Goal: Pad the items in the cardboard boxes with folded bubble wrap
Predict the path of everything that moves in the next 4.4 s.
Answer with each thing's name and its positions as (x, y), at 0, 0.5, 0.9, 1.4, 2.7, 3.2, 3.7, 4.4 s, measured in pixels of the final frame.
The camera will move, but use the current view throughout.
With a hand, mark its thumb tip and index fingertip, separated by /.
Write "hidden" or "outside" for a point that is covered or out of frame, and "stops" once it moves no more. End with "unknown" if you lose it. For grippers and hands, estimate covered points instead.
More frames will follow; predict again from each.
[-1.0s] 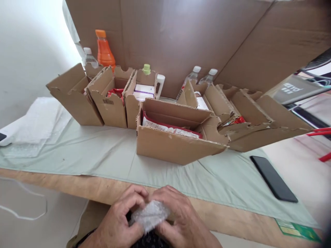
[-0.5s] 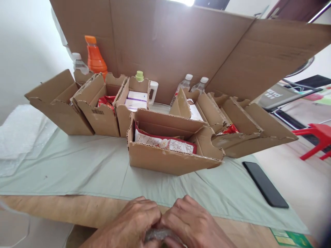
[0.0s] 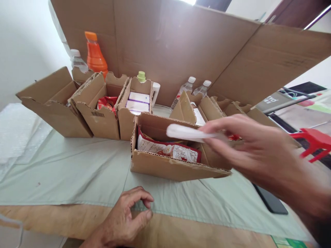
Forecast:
small folded bubble wrap: (187, 133) (157, 138) (158, 140) (164, 141) (153, 165) (173, 170) (184, 157) (187, 146)
cardboard box with red-and-white pouch: (173, 150) (173, 150) (173, 150) (173, 150) (168, 187) (187, 202) (199, 191) (190, 162)
left hand: (146, 210)/(151, 206) (146, 214)/(154, 210) (147, 210)/(153, 210) (138, 196)/(141, 195) (127, 205)/(116, 173) (134, 202)/(128, 172) (152, 181)/(140, 152) (163, 167)/(157, 144)
right hand: (211, 131)/(207, 132) (175, 138)/(174, 142) (176, 140)/(171, 146) (215, 144)/(203, 144) (184, 226)/(194, 201) outside/(216, 213) unknown

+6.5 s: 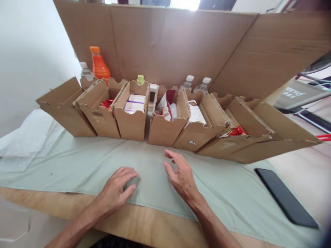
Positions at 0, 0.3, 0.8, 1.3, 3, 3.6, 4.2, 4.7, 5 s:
cardboard box with white-and-purple packs: (133, 110) (127, 109) (128, 154) (165, 177) (178, 149) stops
bubble wrap sheet: hidden hidden hidden hidden (23, 163) (109, 194) (99, 212) outside outside
left hand: (134, 181)/(140, 175) (122, 187)/(129, 182) (99, 181)/(93, 165) (125, 194)/(120, 168) (57, 173)/(60, 174) (85, 221)/(79, 205) (74, 229)/(101, 191) outside/(85, 226) (79, 241)/(83, 216)
right hand: (166, 160)/(162, 149) (137, 122)/(136, 105) (161, 182)/(156, 182) (186, 219)/(190, 198) (136, 217)/(139, 192) (133, 204)/(128, 195) (170, 240)/(169, 212) outside/(162, 229) outside/(188, 225)

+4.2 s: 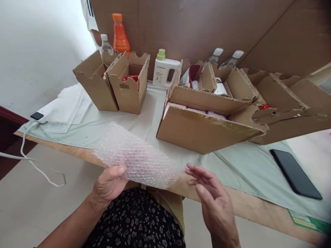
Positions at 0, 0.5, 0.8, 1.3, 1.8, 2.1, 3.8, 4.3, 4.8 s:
bubble wrap sheet: (139, 158) (144, 187) (162, 186) (172, 158) (173, 162) (168, 161) (208, 110) (208, 112) (214, 111)
left hand: (126, 163)/(137, 147) (111, 190)/(128, 167) (127, 173)/(124, 162) (149, 158)/(158, 151) (151, 156)/(156, 154) (145, 149)/(145, 142) (174, 101)/(171, 108) (189, 92)/(180, 95) (184, 92)/(181, 87)
right hand: (193, 184)/(190, 169) (186, 202)/(185, 177) (200, 195)/(208, 176) (187, 167)/(184, 156) (213, 181)/(209, 176) (190, 160)/(191, 156) (243, 123)/(235, 127) (239, 121)/(231, 118) (285, 128)/(278, 133)

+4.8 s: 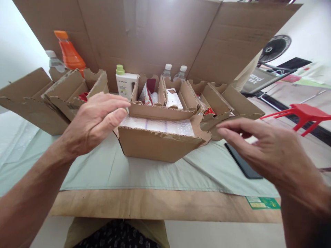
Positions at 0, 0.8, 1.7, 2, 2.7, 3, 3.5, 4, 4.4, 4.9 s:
cardboard box with white-and-purple packs: (160, 134) (158, 164) (88, 142) (85, 144) (88, 137) (102, 127) (117, 102) (111, 94) stops
bubble wrap sheet: (158, 126) (153, 160) (86, 137) (85, 138) (92, 137) (106, 124) (120, 93) stops
cardboard box with red snack bags: (80, 93) (80, 93) (80, 93) (80, 93) (80, 93) (80, 93) (80, 93) (80, 93) (79, 99) (91, 146)
left hand: (122, 113)/(125, 105) (116, 186)/(102, 162) (96, 194)/(58, 175) (102, 199)/(67, 183) (109, 195)/(84, 177) (117, 181)/(100, 160) (132, 143)/(126, 125) (92, 164)/(96, 155) (76, 162)/(77, 152) (52, 173)/(37, 159)
right hand: (214, 132)/(212, 136) (181, 179)/(186, 155) (121, 126)/(128, 107) (119, 129)/(133, 109) (121, 132)/(124, 117) (129, 133)/(128, 130) (135, 133)/(136, 130) (113, 134)/(110, 130) (84, 107)/(82, 101) (129, 149)/(127, 147)

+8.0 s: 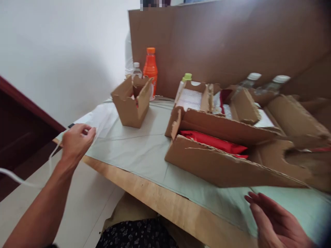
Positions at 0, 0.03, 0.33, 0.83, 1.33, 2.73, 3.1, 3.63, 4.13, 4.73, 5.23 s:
bubble wrap sheet: (97, 123) (99, 124) (150, 192) (176, 205) (190, 200) (190, 201) (211, 235) (255, 231) (262, 222) (255, 217) (268, 234)
left hand: (93, 131)/(93, 133) (97, 134)/(97, 136) (178, 195)/(182, 201) (145, 190)/(150, 175) (158, 174)/(163, 163) (162, 177)/(162, 176) (177, 215)/(186, 203) outside/(238, 239) (233, 241)/(230, 229) (226, 216)/(221, 225) outside

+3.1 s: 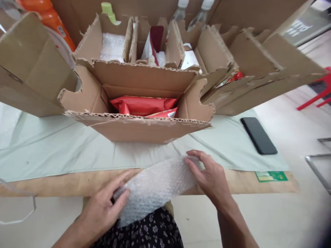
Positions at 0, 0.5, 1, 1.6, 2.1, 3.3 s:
bubble wrap sheet: (156, 186) (187, 164) (193, 154) (191, 151) (195, 162) (189, 158)
left hand: (126, 187)/(133, 172) (181, 198)/(178, 174) (173, 180)/(173, 170) (171, 161)/(168, 169) (178, 182)/(188, 176) (174, 170)/(173, 160)
right hand: (188, 157)/(186, 153) (210, 193)/(213, 169) (198, 178)/(195, 165) (213, 185)/(218, 176) (198, 183)/(191, 178) (197, 170)/(194, 166)

